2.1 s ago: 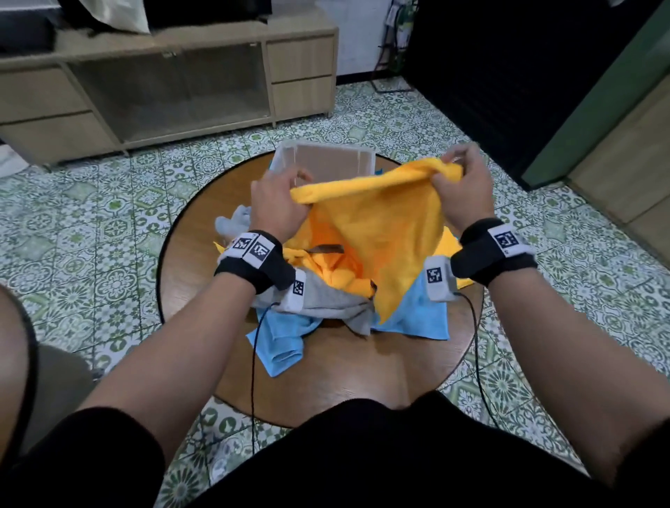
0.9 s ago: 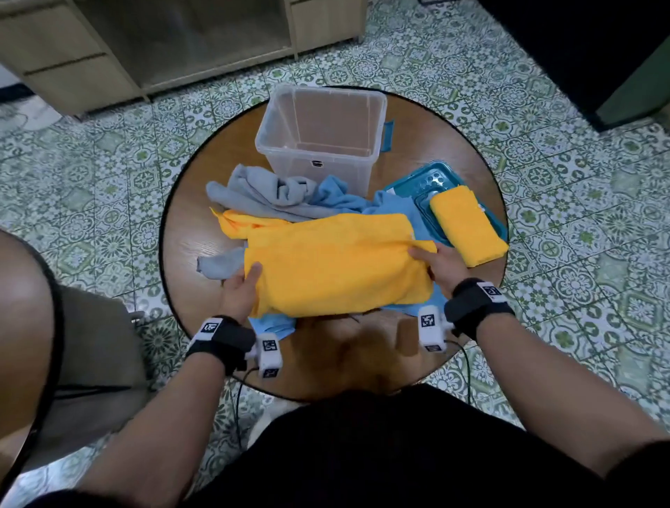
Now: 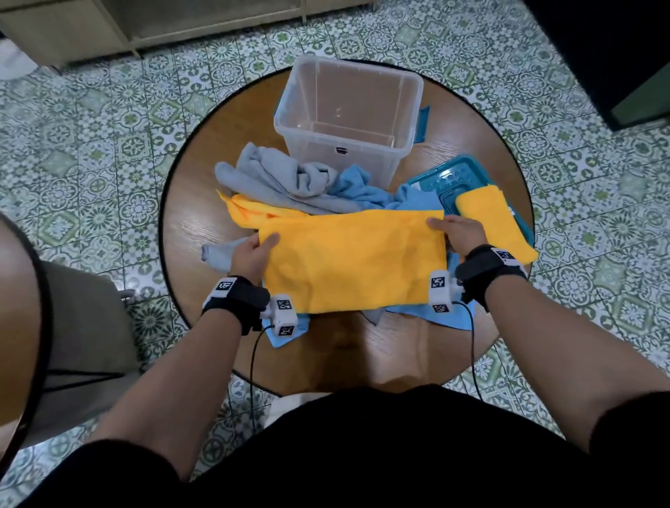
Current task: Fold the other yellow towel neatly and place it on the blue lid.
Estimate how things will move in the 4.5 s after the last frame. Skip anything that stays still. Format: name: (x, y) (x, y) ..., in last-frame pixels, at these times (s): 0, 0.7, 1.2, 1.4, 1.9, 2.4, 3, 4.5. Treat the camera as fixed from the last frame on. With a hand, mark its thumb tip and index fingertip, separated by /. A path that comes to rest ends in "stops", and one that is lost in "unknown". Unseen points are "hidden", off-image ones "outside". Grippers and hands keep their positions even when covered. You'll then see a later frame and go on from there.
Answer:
yellow towel: (354, 261) (366, 255) (364, 258) (364, 259) (366, 258) (369, 259) (366, 254) (391, 270)
left hand: (276, 233)/(276, 233) (286, 228)/(277, 227) (273, 218)/(253, 243) (276, 223)/(270, 226) (282, 225)/(271, 224) (286, 220)/(278, 223) (278, 208)/(269, 211) (392, 227)/(390, 218)
right hand: (429, 218)/(435, 222) (462, 214)/(469, 209) (475, 216)/(469, 226) (471, 215)/(459, 222) (465, 215)/(457, 224) (469, 225)/(463, 234) (465, 221)/(467, 225) (407, 223)/(398, 225)

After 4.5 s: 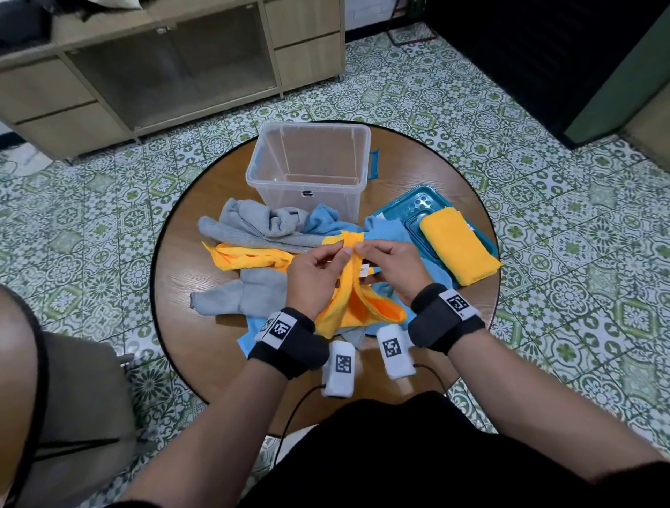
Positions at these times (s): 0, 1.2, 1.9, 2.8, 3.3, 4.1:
yellow towel: (352, 288) (361, 270) (333, 284) (323, 279) (330, 278) (343, 295)
left hand: (346, 249)/(345, 242) (335, 253)/(340, 253) (308, 322)/(303, 311) (294, 274)/(286, 278) (302, 262)/(287, 277) (317, 262)/(310, 260)
right hand: (359, 244)/(352, 247) (384, 224)/(382, 216) (379, 298)/(370, 296) (356, 252)/(362, 253) (363, 257)/(372, 263) (375, 271)/(379, 286)

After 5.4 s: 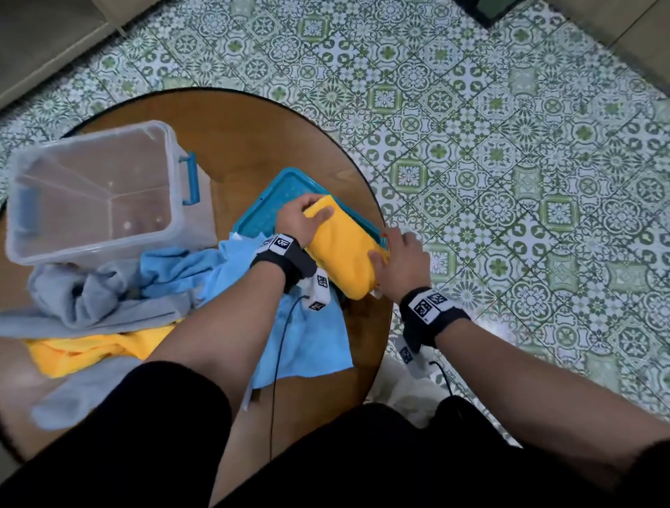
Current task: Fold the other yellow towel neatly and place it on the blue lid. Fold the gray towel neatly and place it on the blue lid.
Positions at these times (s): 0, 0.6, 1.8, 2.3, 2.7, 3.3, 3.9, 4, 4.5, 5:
yellow towel: (342, 246) (333, 239) (258, 344) stops
gray towel: (86, 391) (86, 391) (121, 387) (145, 391) (99, 367) (2, 302) (200, 373) (200, 376) (199, 359) (204, 354)
left hand: (332, 206)/(325, 200) (324, 204)/(312, 202) (193, 415)/(188, 376) (91, 411)/(100, 397) outside outside (125, 430)/(128, 440) (117, 434)/(117, 448) (79, 408)/(68, 415) (94, 384)/(95, 391)
right hand: (375, 252)/(383, 238) (349, 261)/(347, 234) (223, 433)/(224, 398) (150, 427)/(161, 416) (27, 367)/outside (53, 288)/outside (258, 404)/(271, 389) (262, 395)/(278, 383) (241, 309)/(250, 300) (233, 296)/(232, 297)

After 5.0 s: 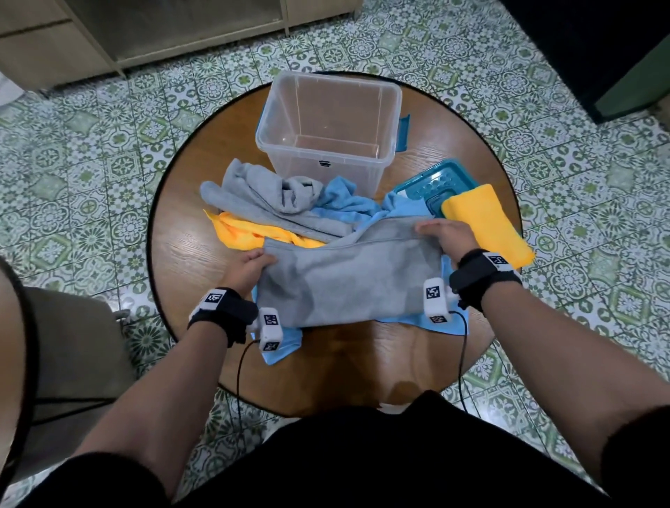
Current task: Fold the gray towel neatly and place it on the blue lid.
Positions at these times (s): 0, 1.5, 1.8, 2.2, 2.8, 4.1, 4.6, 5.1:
gray towel: (351, 275) (348, 260) (361, 255) (354, 271) (345, 276) (339, 323) (345, 322) (361, 327)
left hand: (278, 258)/(276, 265) (244, 234)/(249, 239) (256, 237)/(258, 233) (245, 256)/(241, 254) (220, 234)/(221, 237) (331, 291)/(339, 294) (326, 315)/(356, 295) (311, 314)/(311, 265)
right hand: (415, 229)/(417, 228) (447, 210)/(448, 211) (474, 214)/(478, 203) (472, 252)/(478, 240) (467, 236)/(461, 249) (346, 299)/(349, 288) (359, 295)/(365, 290) (393, 298)/(385, 288)

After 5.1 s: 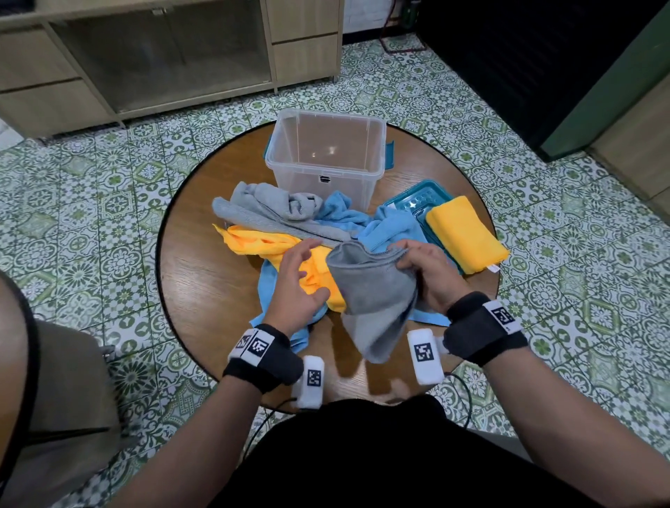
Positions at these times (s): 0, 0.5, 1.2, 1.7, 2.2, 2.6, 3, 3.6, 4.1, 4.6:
gray towel: (373, 293) (374, 282) (369, 297) (364, 287) (349, 280) (338, 280) (359, 336) (361, 361) (362, 344) (361, 341)
left hand: (326, 291)/(326, 246) (339, 268)/(329, 261) (368, 277)/(367, 271) (346, 280)/(341, 269) (296, 237)/(292, 244) (273, 231)/(279, 243) (326, 286)/(327, 292) (335, 400)/(338, 376) (327, 339)/(317, 346) (325, 325)/(312, 333)
right hand: (399, 265)/(391, 257) (421, 240)/(417, 239) (414, 284)/(410, 262) (385, 260)/(384, 255) (395, 240)/(387, 227) (383, 254)/(377, 244) (394, 288)/(387, 286) (403, 400)/(393, 387) (397, 339)/(401, 341) (395, 332)/(398, 351)

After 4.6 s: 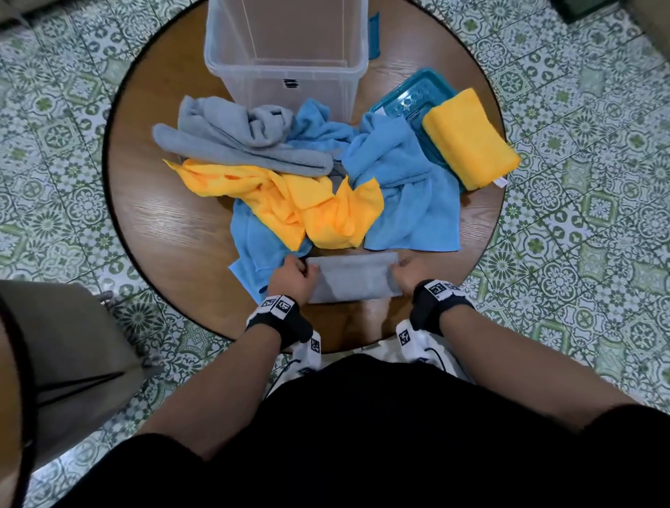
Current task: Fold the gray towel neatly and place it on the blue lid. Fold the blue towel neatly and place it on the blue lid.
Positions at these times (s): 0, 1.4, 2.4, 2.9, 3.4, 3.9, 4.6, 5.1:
gray towel: (354, 278) (454, 178) (469, 120) (484, 104) (497, 135) stops
blue towel: (389, 157) (389, 157) (389, 157) (397, 153) (397, 159) (376, 121) (346, 128) outside
left hand: (314, 263)/(301, 272) (447, 143)/(434, 132) (462, 97)/(448, 101) (395, 144)/(369, 140) (377, 137)/(374, 136) (352, 68)/(383, 35) (257, 131)/(250, 119) outside
right hand: (390, 262)/(394, 278) (475, 168)/(481, 160) (467, 148)/(475, 123) (480, 124)/(489, 95) (404, 190)/(425, 144) (407, 91)/(475, 4) outside outside

